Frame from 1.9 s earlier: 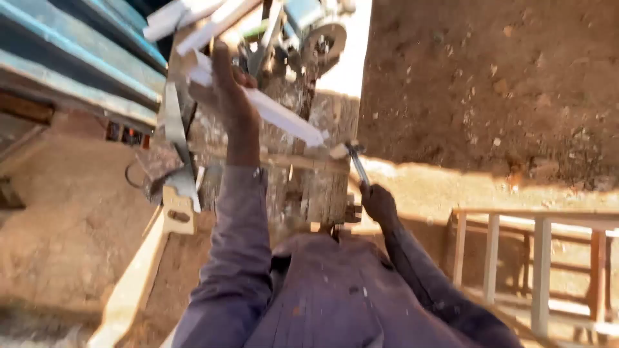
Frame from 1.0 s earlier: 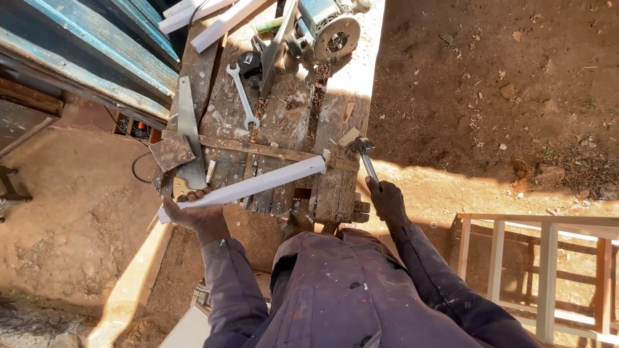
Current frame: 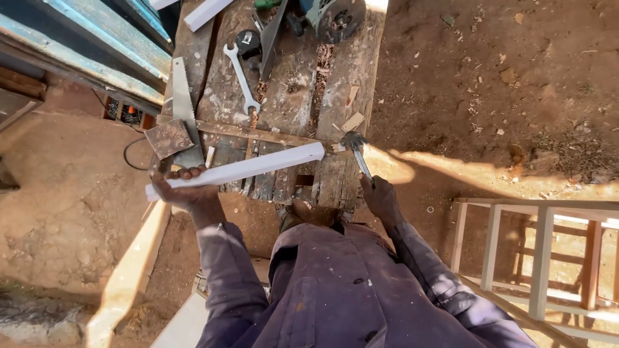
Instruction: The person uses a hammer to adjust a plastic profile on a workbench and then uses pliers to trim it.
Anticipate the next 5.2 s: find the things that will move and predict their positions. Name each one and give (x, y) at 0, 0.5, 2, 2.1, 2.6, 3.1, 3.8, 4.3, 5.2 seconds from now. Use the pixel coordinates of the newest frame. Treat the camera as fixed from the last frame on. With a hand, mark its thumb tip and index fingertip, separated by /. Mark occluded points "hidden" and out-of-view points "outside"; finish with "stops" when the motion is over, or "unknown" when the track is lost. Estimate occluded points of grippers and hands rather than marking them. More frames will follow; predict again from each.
long white profile strip: (237, 171) (265, 190) (268, 179) (266, 184) (260, 126) (257, 116) (239, 127) (244, 127) (236, 139)
claw hammer with green grip: (365, 170) (374, 159) (395, 181) (392, 181) (402, 172) (354, 174) (354, 173) (386, 158) (362, 166)
left hand: (154, 173)/(172, 179) (184, 207)/(203, 203) (187, 169)/(197, 164) (177, 166)/(205, 164) (219, 88)/(236, 93) (228, 68)/(226, 86) (192, 86)/(211, 99) (189, 91)/(207, 103) (172, 114)/(188, 123)
right hand: (361, 174)/(370, 189) (351, 176)/(358, 166) (380, 202)/(381, 181) (379, 203)/(377, 183) (390, 186)/(394, 184) (354, 183)/(362, 185) (348, 179)/(366, 189) (382, 164)/(380, 184) (357, 173)/(376, 177)

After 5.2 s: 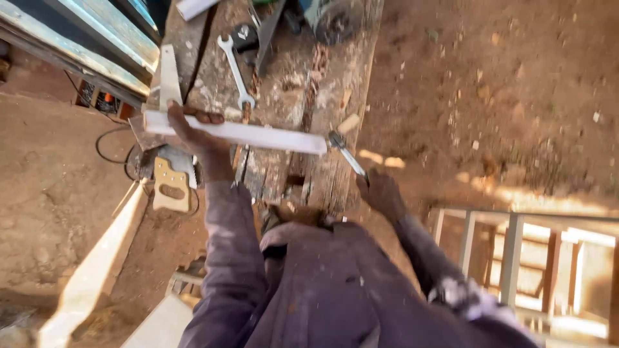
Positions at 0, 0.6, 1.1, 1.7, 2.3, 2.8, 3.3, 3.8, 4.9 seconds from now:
long white profile strip: (237, 133) (236, 147) (247, 168) (263, 179) (267, 180) (274, 169) (279, 169) (283, 164) (272, 175)
claw hammer with green grip: (358, 169) (373, 169) (366, 169) (358, 139) (355, 123) (376, 108) (391, 109) (389, 108) (430, 120)
left hand: (174, 103)/(188, 114) (175, 131)/(185, 135) (190, 176)/(197, 177) (214, 197)/(219, 193) (198, 196)/(216, 189) (227, 168)/(247, 155) (227, 173)/(247, 159) (230, 170)/(255, 163) (222, 186)/(246, 160)
right hand: (353, 176)/(370, 182) (370, 168)/(375, 186) (353, 174)/(362, 190) (341, 144)/(348, 149) (339, 133)/(342, 129) (368, 120)/(370, 122) (390, 137)/(386, 123) (385, 137)/(388, 119) (428, 135)/(424, 134)

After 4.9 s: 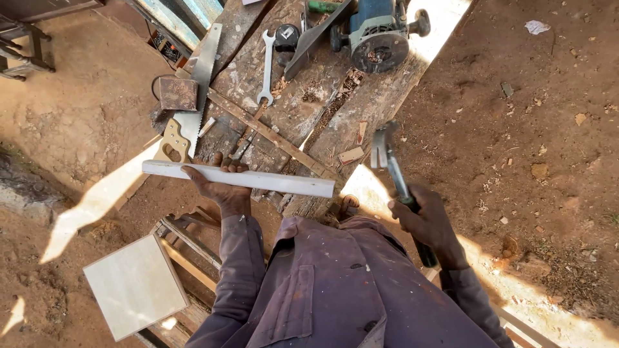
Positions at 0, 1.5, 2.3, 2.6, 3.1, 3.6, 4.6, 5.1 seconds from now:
long white profile strip: (239, 178) (211, 172) (218, 171) (236, 148) (263, 139) (267, 141) (262, 130) (267, 130)
claw hammer with green grip: (401, 189) (373, 202) (361, 192) (372, 190) (357, 186) (359, 193) (356, 198) (352, 196)
left hand: (186, 172)/(221, 156) (160, 167)/(195, 156) (178, 161)/(206, 153) (197, 126)/(222, 132) (258, 114)/(244, 134) (261, 121)/(244, 135) (282, 120)/(268, 133) (296, 141)/(269, 140)
right hand: (391, 202)/(392, 199) (367, 210)/(382, 216) (348, 197)/(362, 207) (356, 193)/(361, 210) (354, 188)/(361, 205) (352, 196)/(363, 199) (351, 202)/(363, 205) (345, 196)/(367, 213)

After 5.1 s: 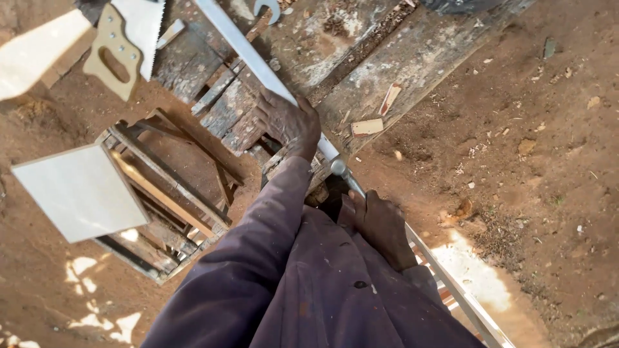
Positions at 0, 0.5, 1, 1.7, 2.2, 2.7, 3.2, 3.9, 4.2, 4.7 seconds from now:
long white profile strip: (265, 75) (264, 74) (266, 74) (262, 71) (262, 70) (269, 72) (268, 73) (262, 103) (262, 99) (264, 117)
claw hammer with green grip: (356, 189) (349, 194) (357, 197) (348, 196) (358, 198) (360, 199) (364, 205) (382, 198) (381, 199) (373, 197)
left hand: (302, 100)/(266, 90) (302, 100)/(265, 89) (301, 99)/(267, 89) (301, 99)/(263, 88) (300, 99)/(263, 87) (301, 97)/(266, 87) (306, 100)/(266, 87) (280, 95)/(275, 104) (286, 100)/(263, 109) (279, 115)/(289, 130)
right hand: (350, 193)/(366, 208) (343, 196)/(354, 202) (343, 195)/(357, 199) (351, 202)/(361, 219) (343, 204)/(361, 215) (351, 199)/(356, 220) (357, 203)/(353, 229) (376, 196)/(372, 222) (373, 196)/(366, 221) (368, 194)/(357, 214)

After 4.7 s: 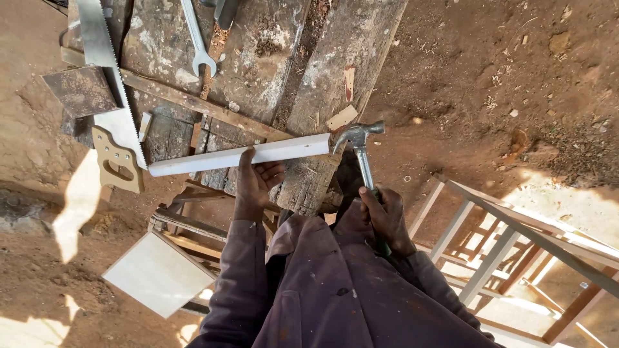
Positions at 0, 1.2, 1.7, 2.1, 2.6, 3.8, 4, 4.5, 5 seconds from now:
long white profile strip: (241, 157) (248, 157) (242, 146) (253, 143) (250, 144) (263, 134) (265, 129) (261, 121) (249, 119)
claw hammer with green grip: (369, 186) (410, 184) (415, 181) (415, 179) (419, 180) (364, 144) (363, 135) (370, 124) (371, 118)
small flat wood block: (341, 118) (341, 118) (341, 118) (341, 118) (370, 133) (324, 141) (323, 131) stops
left hand: (251, 149)/(270, 157) (302, 154)/(310, 140) (305, 140)/(308, 119) (341, 130)/(325, 102) (373, 136)/(367, 128) (322, 124)/(316, 113) (324, 119)/(316, 109) (327, 117)/(323, 104) (321, 114)/(317, 107)
right hand: (363, 184)/(362, 207) (402, 179)/(397, 192) (406, 177)/(401, 188) (406, 175)/(402, 187) (409, 177)/(406, 189) (358, 137)/(364, 145) (359, 131)/(364, 134) (366, 119)/(371, 119) (369, 117)/(371, 119)

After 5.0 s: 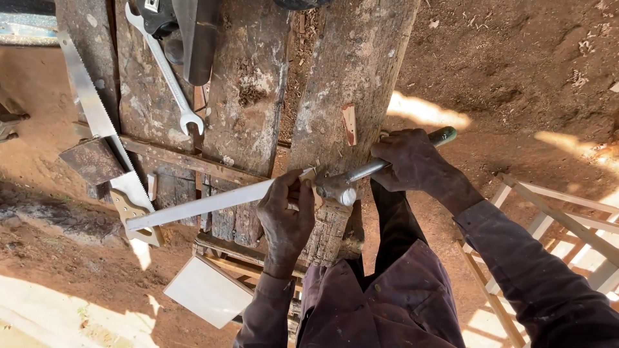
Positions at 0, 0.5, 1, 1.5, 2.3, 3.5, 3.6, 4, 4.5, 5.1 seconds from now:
long white profile strip: (219, 201) (217, 193) (217, 189) (215, 190) (217, 190) (215, 175) (215, 177) (208, 177) (200, 181) (198, 178)
claw hammer with green grip: (379, 165) (379, 165) (372, 173) (373, 178) (392, 176) (374, 180) (372, 183) (369, 182) (386, 236) (346, 240)
small flat wood block: (316, 193) (321, 194) (325, 199) (327, 202) (331, 190) (278, 176) (280, 162) (278, 158) hidden hidden
left hand: (305, 181)/(301, 170) (312, 172)/(307, 164) (322, 183)/(321, 165) (325, 187)/(322, 168) (318, 190)/(326, 170) (262, 164)/(273, 156) (276, 154)/(284, 154) (284, 146)/(282, 151) (282, 147)/(281, 151) (287, 147)/(281, 150)
right hand: (376, 164)/(380, 166) (372, 166)/(386, 167) (377, 172)/(384, 174) (359, 175)/(362, 159) (389, 177)/(389, 172) (368, 182)/(374, 182) (366, 177)/(373, 186) (357, 199)/(365, 209) (380, 240)/(386, 255) (356, 247)/(354, 244)

